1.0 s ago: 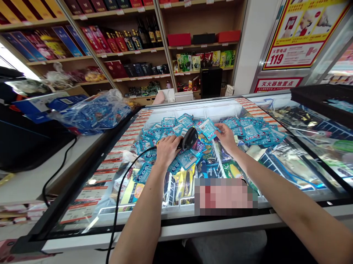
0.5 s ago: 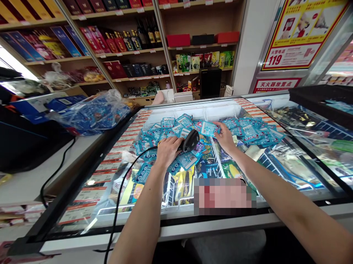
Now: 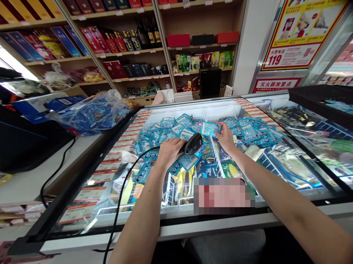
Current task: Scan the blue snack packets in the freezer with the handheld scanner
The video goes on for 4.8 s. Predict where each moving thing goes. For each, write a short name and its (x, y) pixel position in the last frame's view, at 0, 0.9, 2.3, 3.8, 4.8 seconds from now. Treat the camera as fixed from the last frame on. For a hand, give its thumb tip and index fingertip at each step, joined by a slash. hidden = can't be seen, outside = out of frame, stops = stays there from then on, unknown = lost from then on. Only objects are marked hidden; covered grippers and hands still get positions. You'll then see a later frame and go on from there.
black handheld barcode scanner: (191, 144) (192, 145) (171, 132) (183, 135) (192, 144)
blue snack packet: hidden hidden (187, 159) (207, 144) (210, 129)
left hand: (185, 151)/(187, 142) (185, 151)/(187, 143) (168, 141)/(165, 133) (177, 144)/(177, 136) (184, 151)/(187, 142)
right hand: (216, 132)/(216, 124) (216, 132)/(215, 123) (210, 135)/(209, 133) (207, 137)/(208, 134) (215, 129)/(219, 128)

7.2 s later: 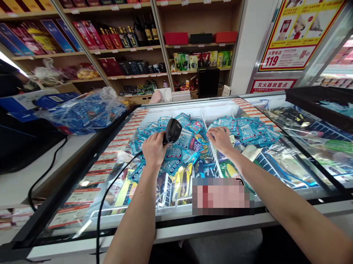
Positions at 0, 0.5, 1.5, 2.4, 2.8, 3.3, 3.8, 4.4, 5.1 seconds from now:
black handheld barcode scanner: (172, 132) (171, 132) (172, 132) (178, 135) (184, 138) (189, 142) (189, 142) (178, 134) (170, 132)
blue snack packet: (184, 139) (184, 139) (184, 139) (196, 136) (208, 124) (209, 126) (208, 127) (211, 130) hidden
left hand: (168, 142)/(165, 133) (167, 142)/(164, 133) (168, 142)/(166, 134) (172, 144)/(172, 136) (177, 146)/(178, 138) (181, 149)/(183, 141) (182, 150)/(183, 141) (172, 144)/(171, 135) (166, 142)/(164, 134)
right hand: (209, 133)/(208, 134) (212, 132)/(212, 128) (198, 145)/(197, 142) (202, 140)/(207, 136) (217, 127)/(218, 123) (217, 127)/(217, 123) (217, 127)/(216, 122) (211, 131)/(212, 126) (212, 132)/(210, 127)

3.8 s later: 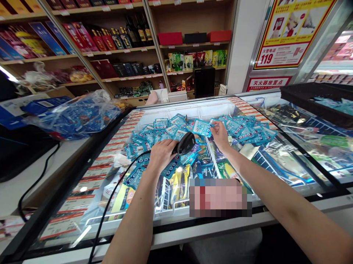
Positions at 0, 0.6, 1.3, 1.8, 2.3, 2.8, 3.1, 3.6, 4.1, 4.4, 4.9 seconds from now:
black handheld barcode scanner: (185, 144) (173, 136) (165, 135) (166, 134) (173, 136) (176, 137) (180, 140) (182, 140) (185, 143) stops
blue snack packet: hidden hidden (180, 138) (180, 138) (191, 139) (204, 125) (207, 127) (200, 131) (202, 129) stops
left hand: (178, 152)/(179, 143) (167, 146)/(166, 138) (161, 145)/(159, 136) (162, 145)/(160, 136) (168, 146)/(167, 138) (170, 147)/(170, 138) (173, 149)/(174, 140) (175, 149)/(175, 140) (178, 151)/(179, 143) stops
right hand: (212, 128)/(212, 123) (207, 131)/(208, 126) (208, 133)/(206, 127) (189, 150)/(185, 146) (194, 141)/(199, 134) (209, 128)/(211, 121) (214, 126)/(210, 123) (208, 131)/(211, 119) (210, 129)/(210, 124) stops

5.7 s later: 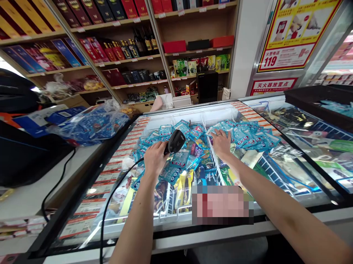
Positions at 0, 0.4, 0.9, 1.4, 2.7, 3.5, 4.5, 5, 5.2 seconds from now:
black handheld barcode scanner: (175, 142) (169, 144) (171, 146) (177, 148) (187, 155) (188, 155) (189, 154) (185, 152) (183, 151)
blue snack packet: (180, 158) (180, 158) (190, 157) (199, 146) (207, 136) (207, 136) stops
left hand: (169, 152)/(169, 143) (164, 155)/(164, 145) (166, 155)/(165, 147) (170, 157)/(171, 148) (179, 162)/(182, 153) (180, 162)/(182, 153) (179, 163)/(183, 154) (179, 160)/(180, 152) (177, 159)/(177, 151)
right hand: (214, 138)/(210, 135) (198, 153)/(191, 148) (196, 156)/(195, 150) (201, 150)/(203, 139) (213, 138)/(212, 131) (213, 138)/(212, 130) (213, 138)/(212, 130) (216, 137)/(212, 131) (214, 139)/(211, 134)

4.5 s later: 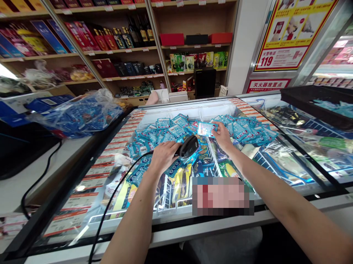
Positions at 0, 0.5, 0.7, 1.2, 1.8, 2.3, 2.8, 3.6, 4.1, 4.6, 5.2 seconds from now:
black handheld barcode scanner: (188, 147) (184, 144) (182, 143) (181, 143) (178, 142) (167, 136) (172, 138) (181, 143) stops
blue snack packet: hidden hidden hidden hidden hidden (184, 134) (191, 134) (197, 127) (197, 128) (199, 129) (199, 132)
left hand: (178, 155)/(182, 146) (177, 153)/(179, 144) (176, 151)/(176, 143) (175, 151)/(175, 142) (171, 150)/(171, 141) (162, 146)/(160, 137) (167, 148)/(166, 139) (173, 151)/(174, 142) stops
right hand: (213, 131)/(212, 123) (216, 130)/(212, 124) (214, 132)/(211, 127) (214, 132)/(213, 128) (202, 135)/(197, 130) (186, 140)/(185, 138) (195, 139)/(198, 132) (205, 129)/(204, 124) (205, 129)/(204, 124) (208, 128)/(205, 122) (205, 135)/(201, 130)

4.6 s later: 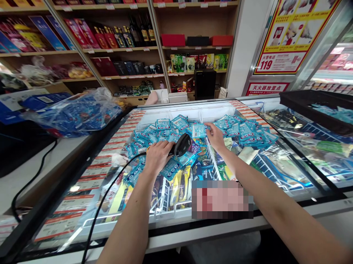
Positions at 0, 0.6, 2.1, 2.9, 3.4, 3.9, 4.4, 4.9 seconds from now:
black handheld barcode scanner: (181, 145) (180, 147) (163, 146) (165, 148) (178, 148) (188, 147) stops
blue snack packet: hidden hidden hidden (191, 143) (199, 139) (212, 134) stops
left hand: (174, 153)/(175, 144) (171, 154)/(174, 144) (153, 155)/(156, 145) (156, 157)/(159, 146) (169, 157)/(172, 145) (178, 156)/(182, 146) stops
right hand: (208, 130)/(205, 124) (205, 137)/(201, 132) (167, 119)/(170, 115) (186, 130)/(185, 126) (200, 143)/(200, 132) (217, 135)/(217, 130) stops

